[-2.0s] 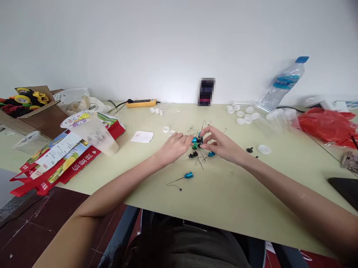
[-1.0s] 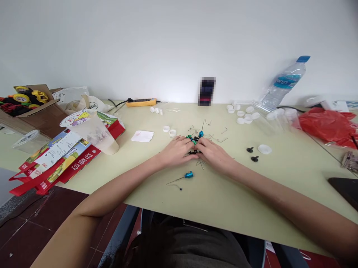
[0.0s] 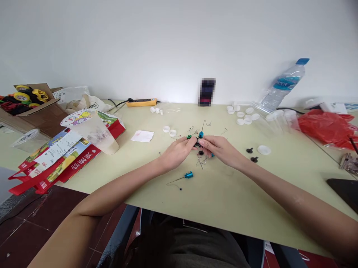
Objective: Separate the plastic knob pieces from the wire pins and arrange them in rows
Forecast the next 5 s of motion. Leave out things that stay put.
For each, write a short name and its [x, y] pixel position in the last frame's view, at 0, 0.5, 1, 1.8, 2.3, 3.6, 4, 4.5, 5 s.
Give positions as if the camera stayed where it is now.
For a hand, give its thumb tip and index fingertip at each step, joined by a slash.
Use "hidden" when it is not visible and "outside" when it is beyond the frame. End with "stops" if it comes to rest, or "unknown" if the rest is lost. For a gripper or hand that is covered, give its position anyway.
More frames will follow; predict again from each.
green knob on wire pin: [189, 137] [189, 137] [189, 137] [189, 137] [189, 137] hidden hidden [199, 138] [198, 135]
left hand: [190, 146]/[193, 147] [190, 147]/[194, 148] [190, 148]/[195, 148] [191, 147]/[194, 148] [190, 147]/[194, 148] [194, 145]/[193, 141] [196, 151]/[198, 152] [201, 140]/[198, 139] [199, 137]/[196, 139]
right hand: [202, 141]/[203, 149] [201, 150]/[201, 134] [203, 144]/[203, 148] [203, 147]/[202, 136] [203, 145]/[203, 148] [199, 139]/[195, 143] [195, 145]/[193, 149] [201, 132]/[211, 145] [202, 142]/[202, 129]

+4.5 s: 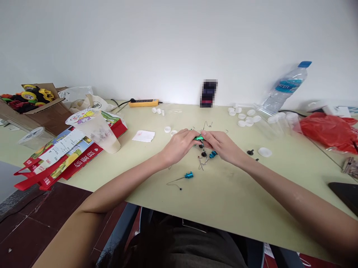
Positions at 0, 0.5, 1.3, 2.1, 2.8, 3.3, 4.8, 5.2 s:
green knob on wire pin: [200, 138] [199, 136] [198, 135] [194, 136] [193, 137] [194, 138] [190, 152] [190, 152]
blue knob on wire pin: hidden hidden hidden hidden hidden hidden [178, 146] [193, 142]
left hand: [201, 141]/[199, 140] [199, 138]/[197, 140] [192, 136]/[195, 138] [190, 137]/[192, 139] [191, 139]/[191, 140] [191, 139]/[190, 141] [175, 148]/[172, 149] [194, 143]/[190, 143]
right hand: [202, 132]/[211, 146] [203, 143]/[202, 130] [199, 133]/[204, 142] [198, 141]/[198, 128] [198, 141]/[197, 126] [198, 136]/[198, 140] [196, 147]/[192, 141] [195, 135]/[202, 149]

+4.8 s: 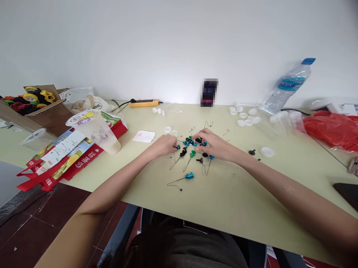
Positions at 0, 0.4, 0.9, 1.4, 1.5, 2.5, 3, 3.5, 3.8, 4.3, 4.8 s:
blue knob on wire pin: [178, 147] [193, 142] [193, 141] [192, 139] [192, 140] [192, 140] [192, 140] [192, 141] [190, 139] [187, 140] hidden
blue knob on wire pin: hidden [202, 135] [202, 135] [202, 135] [202, 135] [202, 135] [202, 135] [202, 135] [202, 136] [202, 136] [196, 140]
left hand: [176, 148]/[172, 149] [194, 144]/[190, 144] [194, 142]/[191, 143] [193, 142]/[190, 141] [193, 142]/[190, 142] [193, 141]/[190, 142] [192, 141]/[190, 142] [193, 142]/[190, 142] [187, 139]/[186, 142] [183, 141]/[181, 143] [201, 145]/[194, 145]
right hand: [196, 148]/[193, 141] [195, 135]/[203, 150] [197, 139]/[198, 145] [197, 145]/[196, 131] [198, 138]/[199, 142] [198, 140]/[198, 138] [199, 144]/[194, 132] [197, 142]/[196, 136] [198, 143]/[196, 141] [204, 132]/[203, 133] [193, 133]/[192, 137]

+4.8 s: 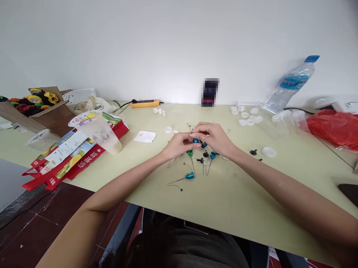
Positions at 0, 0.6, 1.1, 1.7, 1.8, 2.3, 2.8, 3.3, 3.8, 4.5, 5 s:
blue knob on wire pin: [196, 140] [201, 130] [191, 135] [191, 135] [189, 134] [191, 136] [190, 136] [191, 136] [191, 136] [191, 135] [189, 138]
left hand: [201, 145]/[195, 145] [193, 138]/[184, 137] [192, 138]/[188, 138] [188, 136]/[188, 136] [188, 136]/[187, 135] [188, 137]/[188, 136] [188, 137]/[189, 136] [188, 138]/[189, 137] [189, 138]/[189, 136] [188, 138]/[189, 136] [188, 134]/[185, 141]
right hand: [193, 133]/[192, 137] [202, 123]/[211, 135] [193, 133]/[193, 133] [194, 133]/[194, 138] [194, 140]/[192, 127] [195, 133]/[196, 138] [195, 137]/[194, 126] [196, 137]/[194, 133] [196, 135]/[196, 136] [196, 134]/[196, 136] [195, 138]/[193, 138]

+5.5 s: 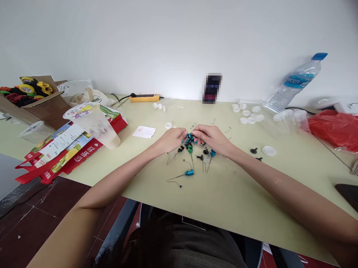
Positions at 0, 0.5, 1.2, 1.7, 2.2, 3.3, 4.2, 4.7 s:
black knob on wire pin: hidden [194, 140] [197, 122] [192, 130] [191, 132] stops
left hand: [188, 131]/[182, 140] [181, 143]/[179, 146] [201, 138]/[197, 129] [186, 131]/[187, 134] [191, 134]/[187, 135] stops
right hand: [194, 132]/[192, 138] [196, 140]/[193, 140] [198, 125]/[197, 124] [192, 135]/[195, 132] [193, 136]/[193, 126] [196, 132]/[195, 134] [197, 136]/[196, 122] [198, 131]/[198, 133]

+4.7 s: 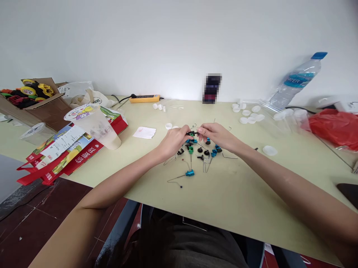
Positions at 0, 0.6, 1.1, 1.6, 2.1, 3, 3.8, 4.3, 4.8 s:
blue knob on wire pin: [208, 141] [208, 141] [208, 141] [208, 141] [205, 139] [194, 130] [195, 134] [191, 130] [194, 133]
left hand: [192, 135]/[189, 135] [191, 135]/[189, 134] [192, 136]/[188, 135] [191, 139]/[185, 141] [195, 142]/[189, 139] [193, 133]/[192, 132] [193, 135]/[191, 135] stops
right hand: [198, 131]/[198, 134] [198, 135]/[197, 125] [198, 134]/[196, 130] [198, 137]/[197, 140] [206, 142]/[205, 140] [197, 135]/[198, 126] [199, 130]/[200, 138] [196, 135]/[194, 126] [199, 130]/[201, 136]

